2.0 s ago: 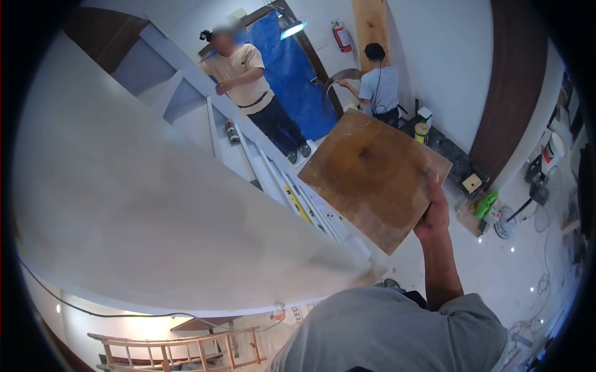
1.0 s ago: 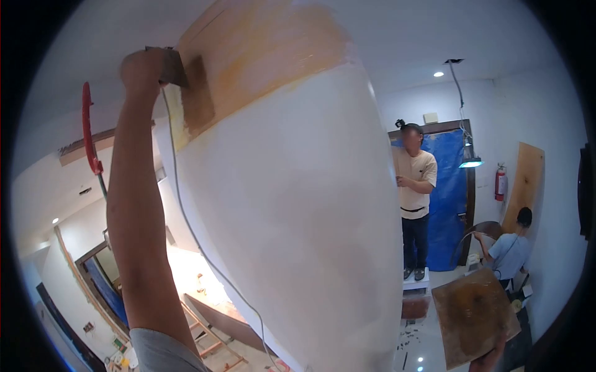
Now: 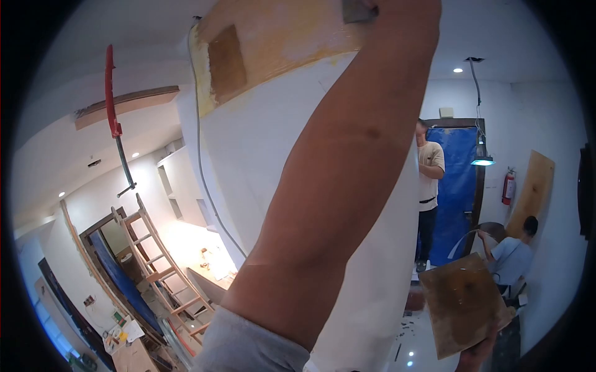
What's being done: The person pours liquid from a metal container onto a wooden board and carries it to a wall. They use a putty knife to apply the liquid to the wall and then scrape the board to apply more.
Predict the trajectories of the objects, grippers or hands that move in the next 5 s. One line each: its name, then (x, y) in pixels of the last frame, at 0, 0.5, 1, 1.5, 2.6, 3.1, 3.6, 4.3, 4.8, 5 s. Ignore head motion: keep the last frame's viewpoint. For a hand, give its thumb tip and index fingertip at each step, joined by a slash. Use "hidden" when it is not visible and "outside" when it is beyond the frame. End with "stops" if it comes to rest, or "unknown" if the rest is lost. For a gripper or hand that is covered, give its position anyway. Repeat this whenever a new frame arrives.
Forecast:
square wooden board: (463, 305) (461, 305) (458, 304) (457, 306) (461, 317) (466, 322) (471, 328) (468, 324) (466, 321) (470, 315)
wide metal putty knife: (359, 11) (259, 43) (191, 84) (203, 88) hidden hidden (411, 24) (423, 33) (468, 167) (470, 217)

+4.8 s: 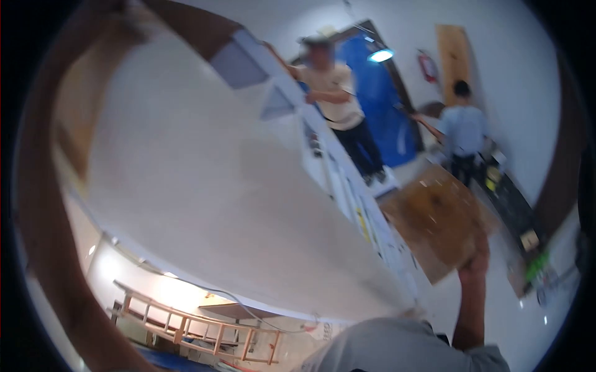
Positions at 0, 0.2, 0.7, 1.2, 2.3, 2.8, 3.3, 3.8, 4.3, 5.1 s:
square wooden board: (436, 221) (435, 216) (443, 219) (445, 222) (443, 229) (433, 236) (450, 228) (455, 220) (436, 239) (429, 245)
wide metal putty knife: (280, 76) (331, 125) (400, 209) (417, 217) (412, 170) (410, 74) (407, 200) (430, 233) (341, 127) outside
left hand: outside (162, 15)/(176, 19) (380, 212)/(388, 208) (401, 225)/(407, 222) (405, 178)/(405, 163) (391, 76)/(393, 73) (403, 205)/(404, 194) (421, 229)/(425, 224) outside (109, 0)/outside
right hand: (483, 229)/(470, 218) (485, 218)/(468, 209) (494, 224)/(477, 212) (495, 228)/(480, 216) (485, 232)/(470, 224) (476, 233)/(461, 227) (491, 234)/(478, 224) (491, 230)/(482, 219) (464, 240)/(455, 233) (457, 246)/(447, 238)

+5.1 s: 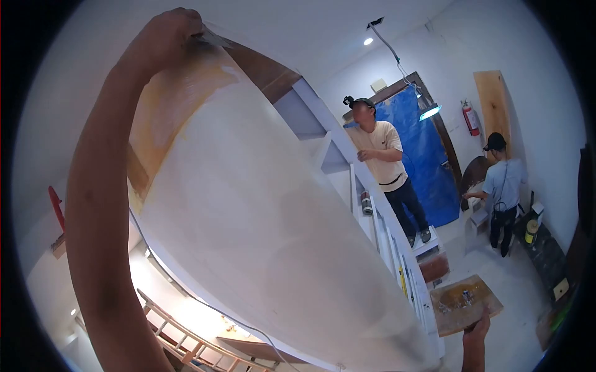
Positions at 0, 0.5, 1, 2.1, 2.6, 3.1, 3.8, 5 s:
wide metal putty knife: (209, 39) (206, 36) (193, 36) (214, 35) (217, 43) (227, 66) (212, 66) (212, 43)
left hand: (185, 37)/(198, 28) (183, 29)/(199, 24) (166, 29)/(179, 24) (194, 26)/(201, 21) (192, 35)/(201, 32) (204, 55)/(202, 62) (186, 53)/(190, 53) (196, 31)/(198, 31)

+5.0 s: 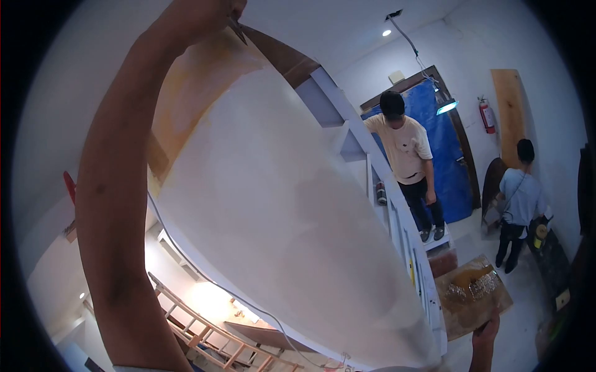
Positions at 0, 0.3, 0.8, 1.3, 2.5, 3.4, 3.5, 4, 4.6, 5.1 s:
wide metal putty knife: (237, 30) (202, 46) (258, 33) (267, 57) (255, 61) hidden hidden hidden (281, 91) (264, 76)
left hand: (221, 17)/(222, 17) (176, 35)/(187, 34) (237, 10)/(250, 9) (246, 40)/(251, 39) (239, 38)/(237, 38) (179, 41)/(182, 42) (185, 49)/(181, 50) (229, 66)/(216, 57) (243, 93)/(260, 78) (238, 79)/(243, 69)

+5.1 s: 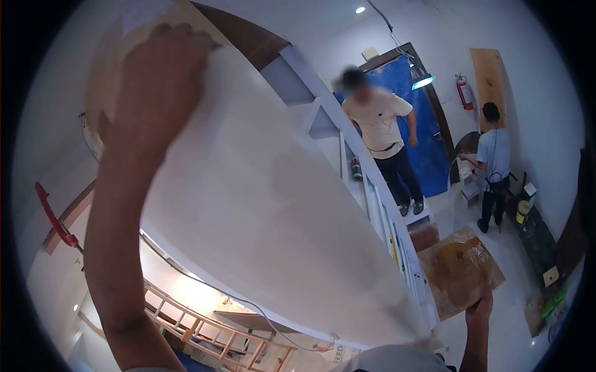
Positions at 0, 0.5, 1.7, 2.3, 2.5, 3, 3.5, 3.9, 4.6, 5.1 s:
wide metal putty knife: (215, 46) (181, 43) (185, 40) (191, 29) (196, 34) (196, 29) (196, 22) (197, 15) (166, 52) (178, 34)
left hand: (186, 52)/(193, 41) (166, 45)/(163, 38) (197, 18)/(192, 9) (199, 11)/outside (203, 15)/(198, 5) outside (224, 6)/(216, 7) outside (165, 25)/(165, 16) (214, 2)/(205, 5)

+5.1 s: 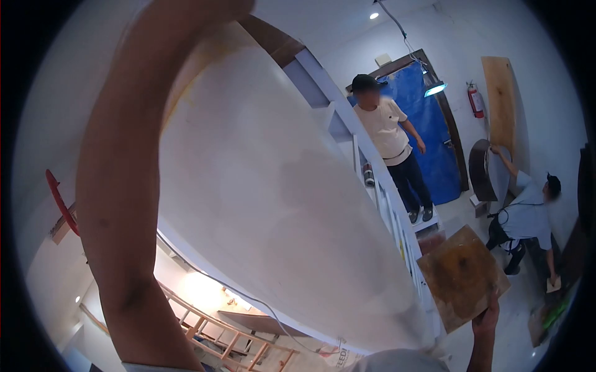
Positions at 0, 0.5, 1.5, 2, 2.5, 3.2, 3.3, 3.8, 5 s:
wide metal putty knife: (209, 30) (223, 14) (245, 30) (248, 28) (245, 38) (230, 31) (230, 34) (180, 45) (208, 19)
left hand: (249, 1)/(238, 3) outside outside outside/(234, 8) (229, 5)/(219, 3) outside/(195, 7) (216, 3)/(195, 15) (168, 33)/(159, 44) outside/(202, 4)

